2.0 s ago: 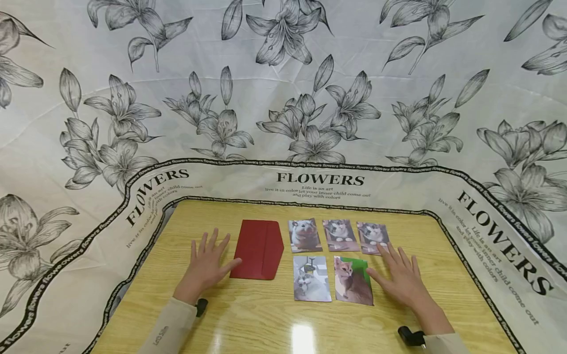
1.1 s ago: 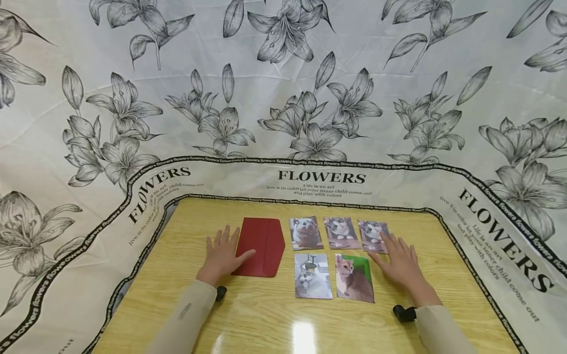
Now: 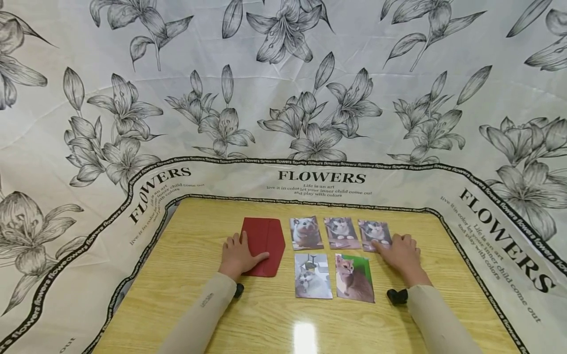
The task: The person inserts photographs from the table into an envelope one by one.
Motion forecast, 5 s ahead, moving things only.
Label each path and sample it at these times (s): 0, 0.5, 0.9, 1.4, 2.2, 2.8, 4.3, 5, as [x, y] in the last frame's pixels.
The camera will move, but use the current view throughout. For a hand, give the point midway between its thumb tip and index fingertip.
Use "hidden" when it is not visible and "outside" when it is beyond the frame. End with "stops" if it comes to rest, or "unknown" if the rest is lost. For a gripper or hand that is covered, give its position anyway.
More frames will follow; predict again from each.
gray and white kitten photo: [376, 236] [376, 236] [375, 236] [376, 236] [379, 232] [367, 224] [309, 223] [293, 228]
left hand: [265, 242] [265, 243] [263, 244] [256, 246] [254, 244] [255, 245] [263, 234] [271, 236]
right hand: [391, 239] [393, 243] [394, 244] [396, 241] [403, 234] [389, 227] [333, 225] [315, 230]

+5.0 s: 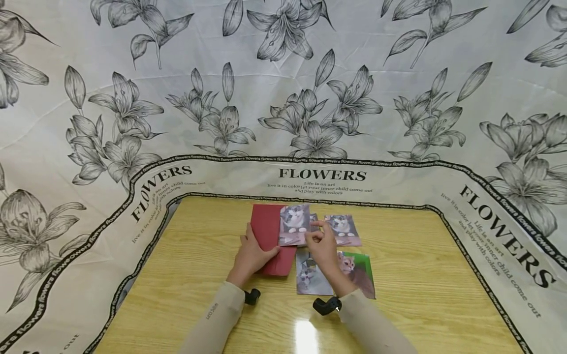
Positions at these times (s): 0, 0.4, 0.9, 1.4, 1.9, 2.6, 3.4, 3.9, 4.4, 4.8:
gray and white kitten photo: [294, 225] [289, 226] [284, 226] [281, 227] [278, 228] stops
right hand: [316, 227] [307, 229] [297, 230] [290, 231] [294, 229] [341, 228] [359, 239] [360, 238] [367, 231] [364, 226]

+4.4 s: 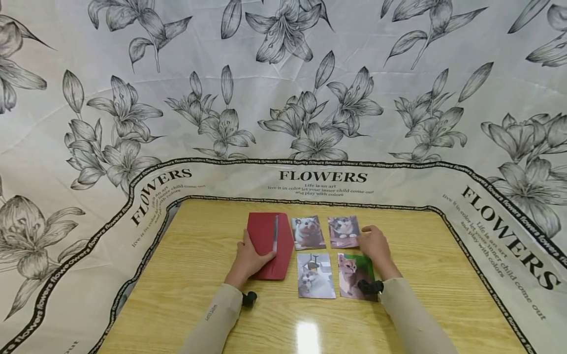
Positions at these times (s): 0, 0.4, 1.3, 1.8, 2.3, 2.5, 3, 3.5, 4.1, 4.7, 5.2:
gray and white kitten photo: [344, 232] [344, 226] [306, 228] [294, 232] [290, 232] [289, 232] [285, 233] [282, 233] [278, 233] stops
right hand: [369, 233] [365, 228] [330, 230] [318, 233] [314, 233] [311, 234] [304, 236] [297, 237] [289, 238] [289, 238] [311, 233]

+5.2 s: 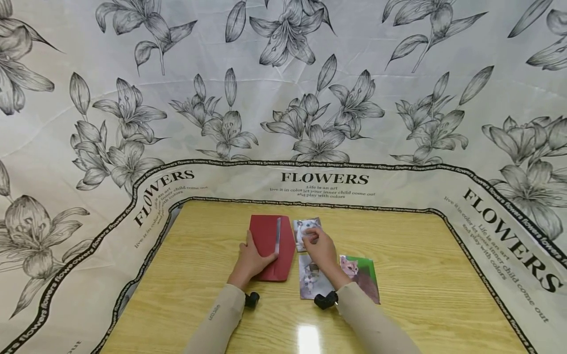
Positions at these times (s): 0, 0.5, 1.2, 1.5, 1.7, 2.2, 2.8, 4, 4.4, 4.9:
fluffy white cat photo: [306, 230] [306, 230] [308, 234] [308, 233] [308, 232] [307, 236] [311, 233] [300, 233] [293, 234] [288, 233]
right hand: [313, 234] [327, 236] [324, 242] [323, 241] [323, 240] [332, 237] [333, 233] [323, 235] [317, 236] [311, 236]

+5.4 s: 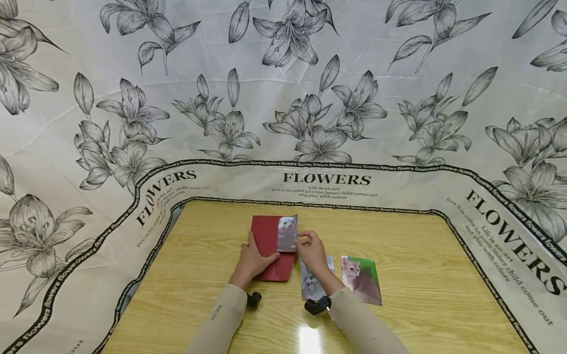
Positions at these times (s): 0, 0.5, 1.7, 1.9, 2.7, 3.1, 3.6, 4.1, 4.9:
right hand: [305, 237] [299, 239] [290, 239] [292, 240] [327, 250] [351, 261] [371, 273] [377, 285] [376, 283]

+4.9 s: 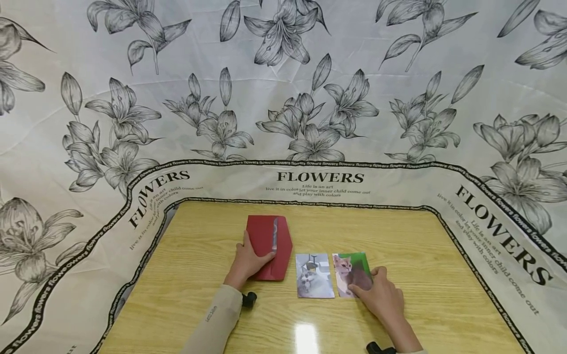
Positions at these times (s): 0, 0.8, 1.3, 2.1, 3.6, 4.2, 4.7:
orange cat photo with green background: [352, 274] [351, 263] [334, 242] [300, 235] [284, 234] [282, 234] [277, 234]
right hand: [370, 279] [374, 261] [357, 244] [324, 237] [305, 235] [300, 237] [292, 237]

